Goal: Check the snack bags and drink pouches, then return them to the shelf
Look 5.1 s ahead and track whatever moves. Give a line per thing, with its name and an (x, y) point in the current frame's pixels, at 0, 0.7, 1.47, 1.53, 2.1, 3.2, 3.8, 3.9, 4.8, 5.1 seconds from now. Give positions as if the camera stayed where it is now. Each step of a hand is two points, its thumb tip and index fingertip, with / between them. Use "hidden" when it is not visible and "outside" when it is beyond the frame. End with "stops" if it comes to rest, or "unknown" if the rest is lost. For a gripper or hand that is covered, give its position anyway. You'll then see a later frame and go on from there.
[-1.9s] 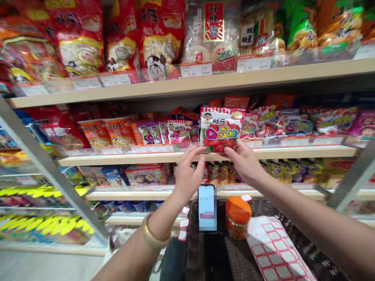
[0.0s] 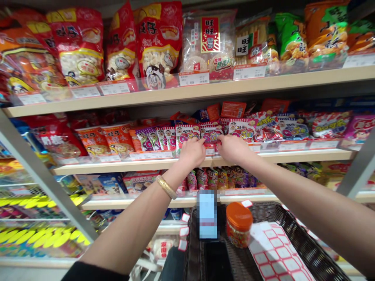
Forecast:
red and white QQ gummy bag: (211, 137) (208, 135) (245, 172) (244, 178) (239, 194) (241, 194) (241, 194) (241, 194) (246, 192) (247, 191)
left hand: (203, 145)/(205, 141) (203, 139)/(201, 134) (239, 178)/(234, 173) (242, 186)/(237, 181) (236, 198)/(235, 196) (236, 198)/(236, 197) (236, 199)/(236, 196) (236, 200)/(236, 196) (243, 215)/(239, 198) (241, 210)/(240, 196)
right hand: (219, 145)/(218, 143) (213, 148)/(211, 136) (247, 182)/(241, 174) (248, 189)/(242, 181) (247, 202)/(238, 194) (254, 202)/(243, 196) (254, 201)/(244, 196) (255, 201)/(243, 196) (257, 203)/(254, 199) (252, 209)/(251, 199)

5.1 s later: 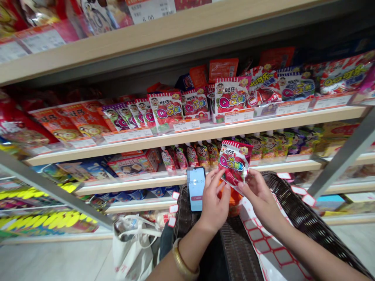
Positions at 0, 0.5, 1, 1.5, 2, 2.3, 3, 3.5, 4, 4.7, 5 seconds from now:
red and white QQ gummy bag: (234, 164) (221, 165) (216, 164) (217, 163) (218, 163) (224, 163) (232, 151) (182, 96) (174, 111) (178, 110) (178, 110)
left hand: (227, 184)/(227, 170) (228, 182)/(229, 174) (210, 174)/(220, 173) (209, 174)/(219, 174) (212, 175)/(222, 174) (219, 183)/(227, 170) (217, 177)/(225, 166) (175, 117)/(183, 110) (175, 130)/(176, 120) (198, 120)/(204, 109) (213, 111)/(220, 101)
right hand: (239, 182)/(239, 172) (232, 195)/(225, 176) (230, 200)/(218, 187) (230, 200)/(218, 186) (230, 199)/(222, 180) (230, 197)/(229, 176) (242, 165)/(235, 156) (200, 102)/(196, 104) (180, 118)/(182, 116) (246, 101)/(242, 95) (237, 103)/(234, 93)

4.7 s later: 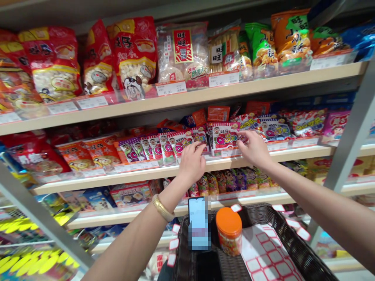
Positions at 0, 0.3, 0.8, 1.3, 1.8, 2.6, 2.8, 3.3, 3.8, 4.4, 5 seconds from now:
red and white QQ gummy bag: (225, 137) (224, 136) (227, 161) (225, 197) (225, 198) (225, 198) (226, 198) (226, 198) (230, 194) (219, 195) (217, 192)
left hand: (201, 155)/(206, 146) (213, 147)/(218, 138) (221, 173)/(214, 153) (222, 204)/(218, 194) (227, 213)/(217, 193) (228, 215)/(219, 196) (229, 215)/(219, 195) (229, 216)/(218, 195) (227, 212)/(215, 194) (233, 219)/(232, 207) (215, 201)/(214, 195)
right hand: (239, 140)/(236, 135) (232, 141)/(229, 133) (238, 169)/(242, 152) (234, 207)/(227, 198) (235, 207)/(228, 196) (233, 211)/(227, 203) (233, 211)/(227, 204) (234, 211)/(227, 203) (238, 206)/(236, 202) (234, 221)/(226, 206) (234, 216)/(231, 201)

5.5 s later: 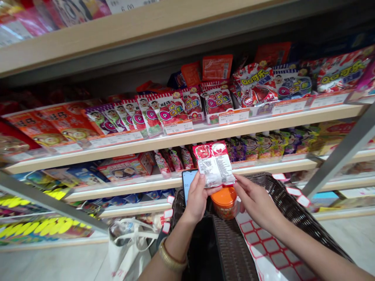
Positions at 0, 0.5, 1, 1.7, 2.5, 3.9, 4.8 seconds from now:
red and white QQ gummy bag: (214, 164) (216, 166) (216, 165) (217, 165) (217, 165) (225, 173) (218, 172)
left hand: (205, 172)/(208, 167) (210, 176)/(212, 168) (215, 179)/(213, 169) (218, 180)/(214, 170) (221, 183)/(215, 171) (223, 182)/(214, 180) (214, 179)/(217, 177)
right hand: (234, 184)/(226, 175) (233, 183)/(226, 179) (234, 183)/(227, 180) (235, 184)/(228, 181) (235, 185)/(228, 180) (234, 196)/(233, 189) (231, 196)/(225, 181)

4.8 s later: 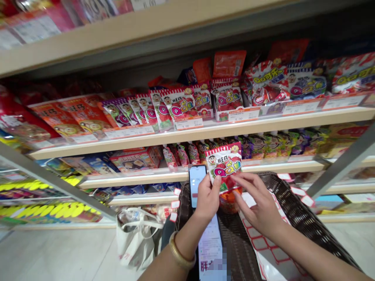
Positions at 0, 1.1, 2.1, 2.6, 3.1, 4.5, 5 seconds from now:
red and white QQ gummy bag: (225, 167) (200, 180) (200, 96) (190, 86) (189, 102) (193, 102) (193, 102)
red and white QQ gummy bag: (229, 101) (229, 101) (229, 101) (229, 101) (229, 101) (239, 64) (229, 161)
right hand: (237, 190)/(232, 176) (214, 225)/(200, 212) (221, 110)/(218, 105) (210, 92)/(204, 89) (198, 109)/(200, 111) (240, 88)/(256, 55) (232, 169)/(230, 162)

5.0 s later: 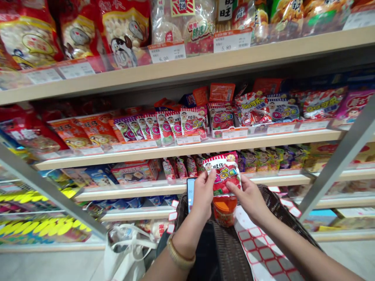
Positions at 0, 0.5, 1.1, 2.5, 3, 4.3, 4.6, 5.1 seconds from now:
red and white QQ gummy bag: (223, 174) (222, 182) (224, 179) (233, 171) (233, 172) (216, 174) (217, 174) (220, 172)
left hand: (217, 170)/(219, 169) (212, 172)/(214, 171) (217, 178)/(216, 169) (221, 183)/(216, 170) (222, 186)/(214, 170) (211, 175)/(213, 174) stops
right hand: (226, 181)/(225, 175) (227, 188)/(222, 180) (229, 185)/(225, 180) (238, 178)/(235, 171) (238, 180)/(233, 172) (228, 186)/(226, 175) (229, 187)/(226, 173) (233, 183)/(230, 172)

